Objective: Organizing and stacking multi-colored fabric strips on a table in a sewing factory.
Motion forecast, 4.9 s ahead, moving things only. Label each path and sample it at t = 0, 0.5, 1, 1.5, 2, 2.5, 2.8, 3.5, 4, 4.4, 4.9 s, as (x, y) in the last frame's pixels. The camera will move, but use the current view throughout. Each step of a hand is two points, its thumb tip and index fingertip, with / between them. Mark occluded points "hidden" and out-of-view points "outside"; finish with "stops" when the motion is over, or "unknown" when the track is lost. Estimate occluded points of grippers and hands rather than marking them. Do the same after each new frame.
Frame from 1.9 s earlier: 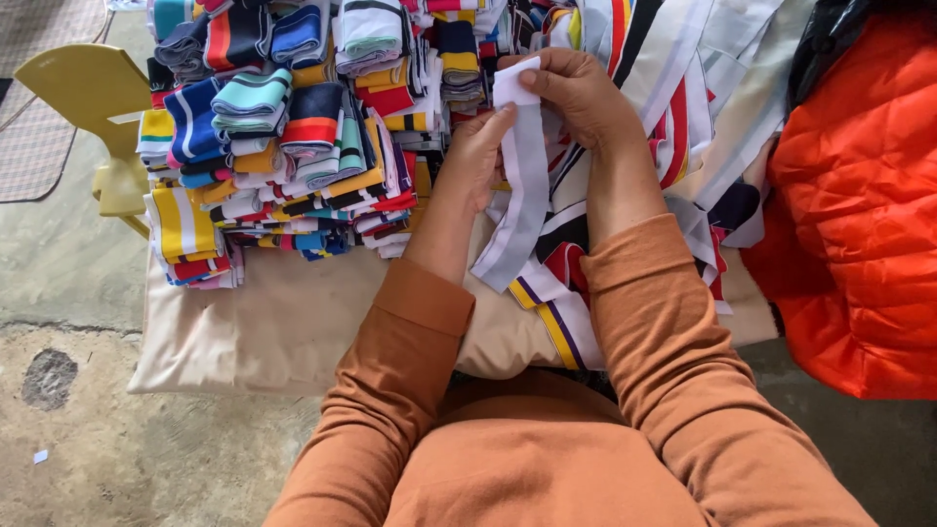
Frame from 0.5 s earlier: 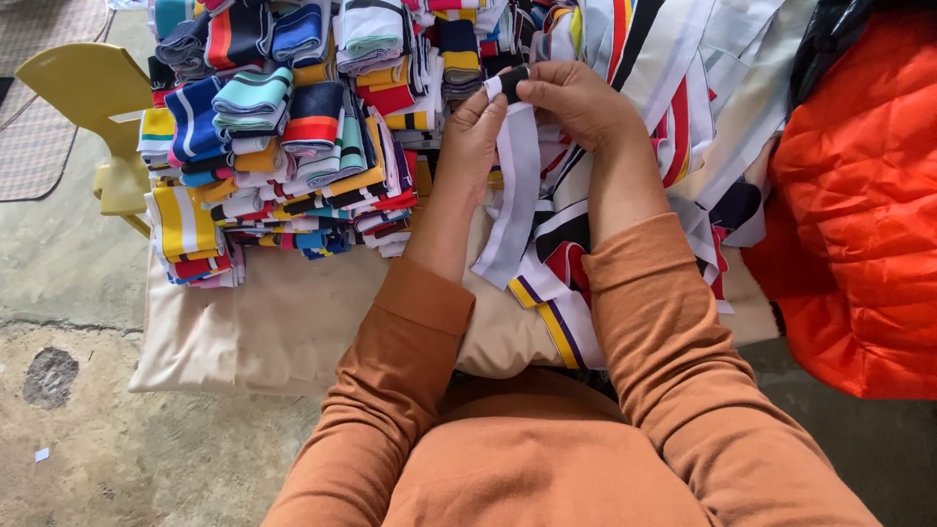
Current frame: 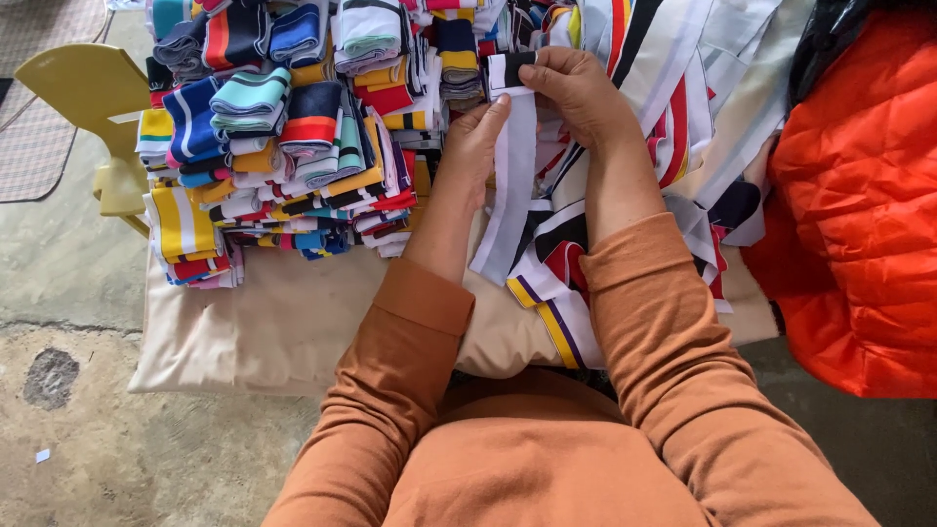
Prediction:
left hand: (505, 97)/(525, 105) (494, 95)/(511, 105) (489, 107)/(489, 90) (499, 96)/(504, 72) (505, 101)/(522, 104) (495, 98)/(513, 104) (473, 97)/(487, 92) (494, 95)/(500, 80) (513, 114)/(521, 101) (499, 97)/(510, 105) (483, 104)/(497, 103)
right hand: (519, 71)/(526, 80) (511, 99)/(500, 96) (527, 104)/(499, 92) (512, 91)/(501, 92) (521, 68)/(533, 80) (511, 97)/(499, 93) (510, 104)/(499, 96) (514, 85)/(503, 90) (518, 79)/(510, 76) (515, 81)/(506, 75) (511, 106)/(496, 98)

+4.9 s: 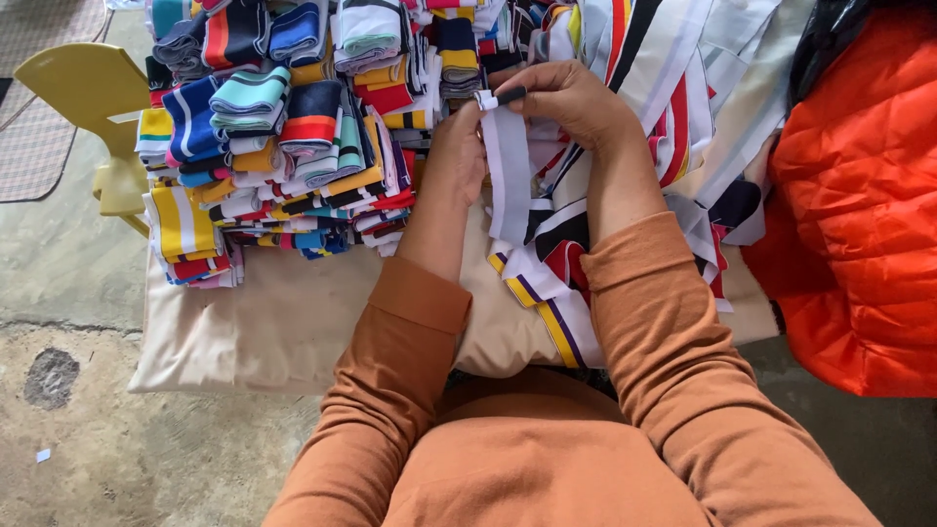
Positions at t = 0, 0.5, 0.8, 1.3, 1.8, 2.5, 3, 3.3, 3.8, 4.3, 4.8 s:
black and white fabric strip: (507, 146) (509, 134) (513, 131) (521, 122) (516, 126) (515, 129) (522, 125) (526, 122) (516, 126) (514, 132) (520, 125)
left hand: (482, 102)/(497, 102) (485, 95)/(494, 88) (496, 96)/(500, 78) (505, 103)/(518, 108) (495, 100)/(508, 102) (492, 100)/(499, 92) (499, 98)/(503, 76) (514, 111)/(525, 104) (497, 103)/(506, 106) (489, 99)/(495, 95) (501, 94)/(502, 69)
right hand: (510, 104)/(496, 97) (528, 71)/(501, 57) (512, 89)/(500, 89) (516, 74)/(510, 70) (512, 90)/(502, 83) (532, 70)/(499, 49) (513, 79)/(517, 90) (516, 72)/(516, 79) (512, 90)/(498, 80) (530, 93)/(499, 79) (515, 80)/(504, 86)

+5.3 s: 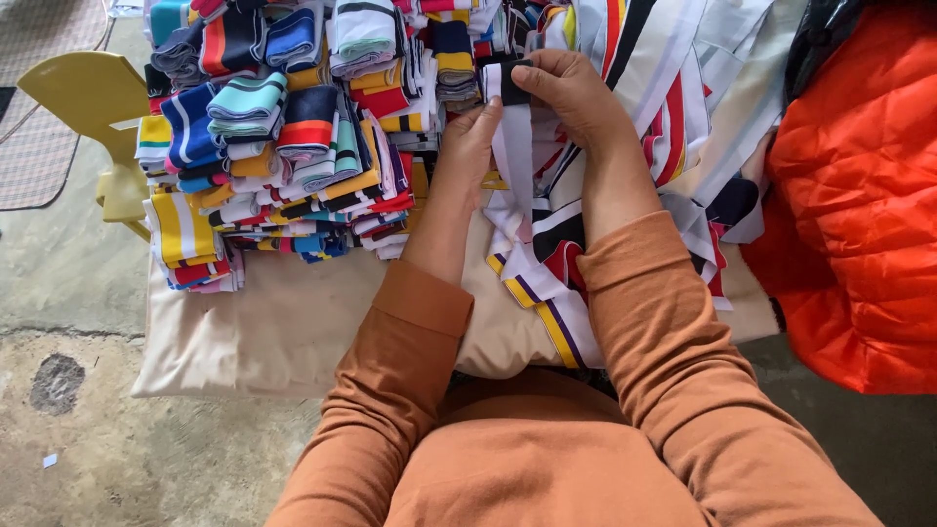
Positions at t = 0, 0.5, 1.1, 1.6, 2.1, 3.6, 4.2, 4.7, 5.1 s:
left hand: (494, 99)/(510, 103) (495, 104)/(505, 112) (490, 104)/(496, 92) (492, 90)/(505, 92) (536, 127)/(560, 134) (494, 103)/(502, 94) (500, 99)/(502, 76) (507, 102)/(522, 109) (512, 110)/(525, 105)
right hand: (512, 73)/(505, 78) (506, 93)/(491, 84) (529, 73)/(495, 57) (512, 79)/(505, 83) (522, 67)/(519, 75) (523, 61)/(496, 73) (512, 82)/(505, 77) (513, 73)/(506, 69) (506, 81)/(503, 77)

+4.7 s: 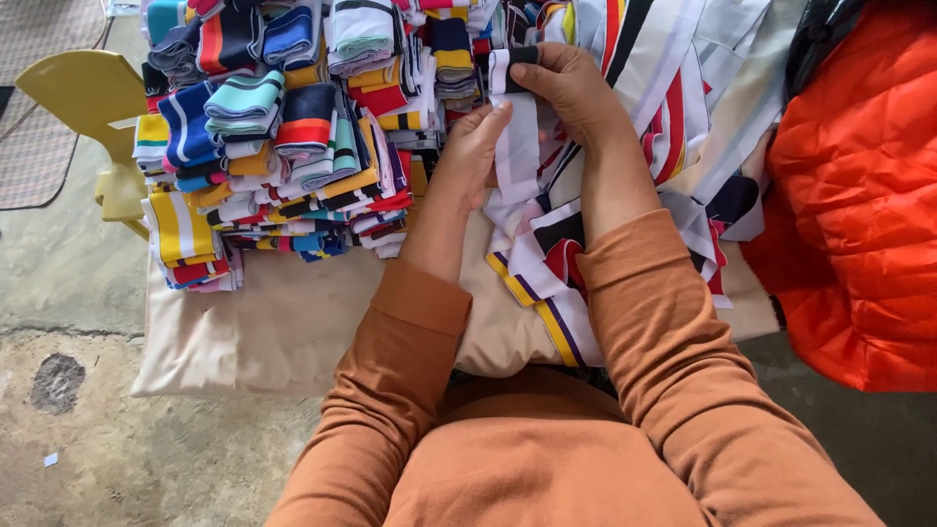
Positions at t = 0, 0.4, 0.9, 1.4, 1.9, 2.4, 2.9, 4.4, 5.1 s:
black and white fabric strip: (517, 111) (516, 112) (508, 126) (511, 118) (514, 111) (516, 103) (515, 104) (512, 95) (503, 92)
left hand: (505, 100)/(521, 107) (511, 109)/(523, 103) (466, 80)/(484, 76) (500, 102)/(495, 63) (505, 105)/(510, 78) (509, 110)/(519, 102) (499, 99)/(516, 106) (498, 96)/(499, 71) (476, 87)/(495, 92)
right hand: (511, 71)/(505, 67) (505, 79)/(501, 75) (501, 91)/(485, 76) (512, 71)/(503, 93) (509, 84)/(500, 78) (510, 72)/(505, 66) (506, 76)/(497, 66) (507, 77)/(504, 78) (503, 84)/(491, 71)

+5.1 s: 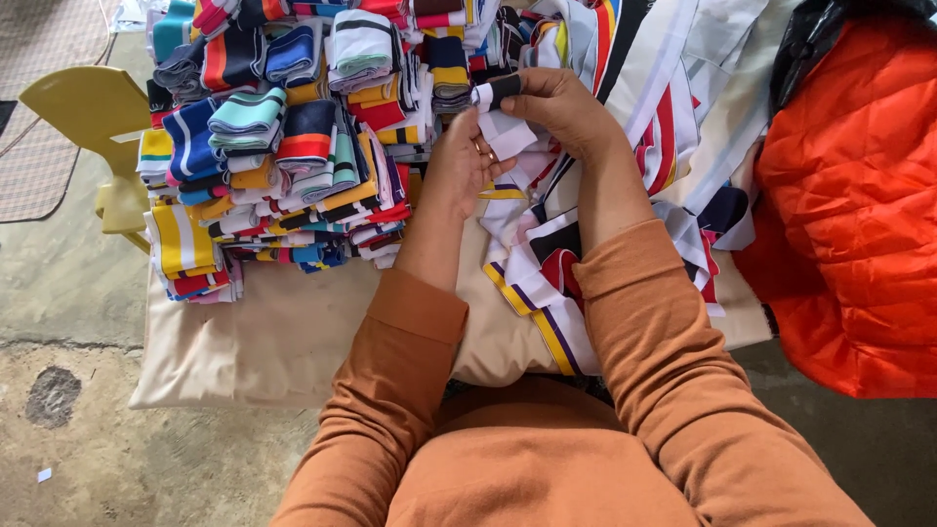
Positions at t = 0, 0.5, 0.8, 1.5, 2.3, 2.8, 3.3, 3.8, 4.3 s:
black and white fabric strip: (501, 111) (499, 120) (500, 117) (503, 112) (495, 115) (500, 110) (504, 105) (479, 69) (447, 59)
left hand: (474, 106)/(492, 111) (465, 100)/(491, 107) (484, 112)/(487, 109) (494, 118)/(502, 111) (489, 119)/(482, 96) (491, 119)/(480, 91) (497, 122)/(504, 122) (520, 158)/(531, 148) (519, 157)/(526, 165)
right hand: (501, 104)/(489, 92) (519, 108)/(482, 94) (524, 91)/(486, 73) (510, 102)/(495, 92) (503, 95)/(488, 100) (498, 118)/(487, 105) (502, 101)/(497, 99) (482, 56)/(475, 43) (446, 49)/(452, 32)

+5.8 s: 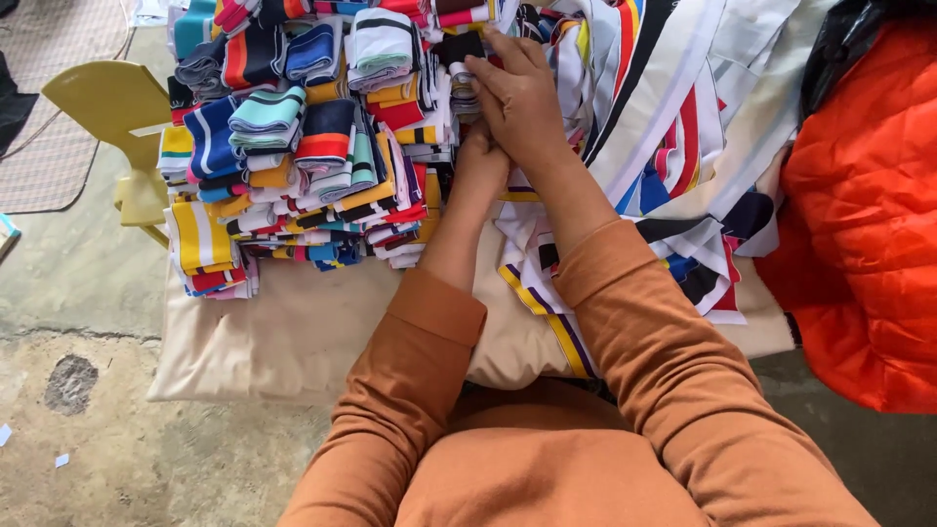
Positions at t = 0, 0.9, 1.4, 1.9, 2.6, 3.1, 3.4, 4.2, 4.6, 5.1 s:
white fabric strip with yellow and black stripes: hidden hidden hidden hidden hidden (543, 103) (537, 171) (551, 131) (552, 119) (534, 131)
left hand: (509, 136)/(514, 111) (506, 137)/(507, 115) (507, 136)/(501, 111) (510, 139)/(524, 130) (519, 139)/(527, 117) (499, 110)/(530, 115) (478, 96)/(525, 99) (531, 149)/(543, 140) (534, 142)/(545, 125) (538, 133)/(545, 129)
right hand: (475, 75)/(468, 53) (464, 88)/(453, 72) (466, 83)/(453, 61) (496, 62)/(498, 51) (651, 37)/(664, 3) (527, 84)/(513, 26) (516, 99)/(486, 70) (559, 47)/(542, 57) (556, 54)/(543, 41) (519, 91)/(497, 87)

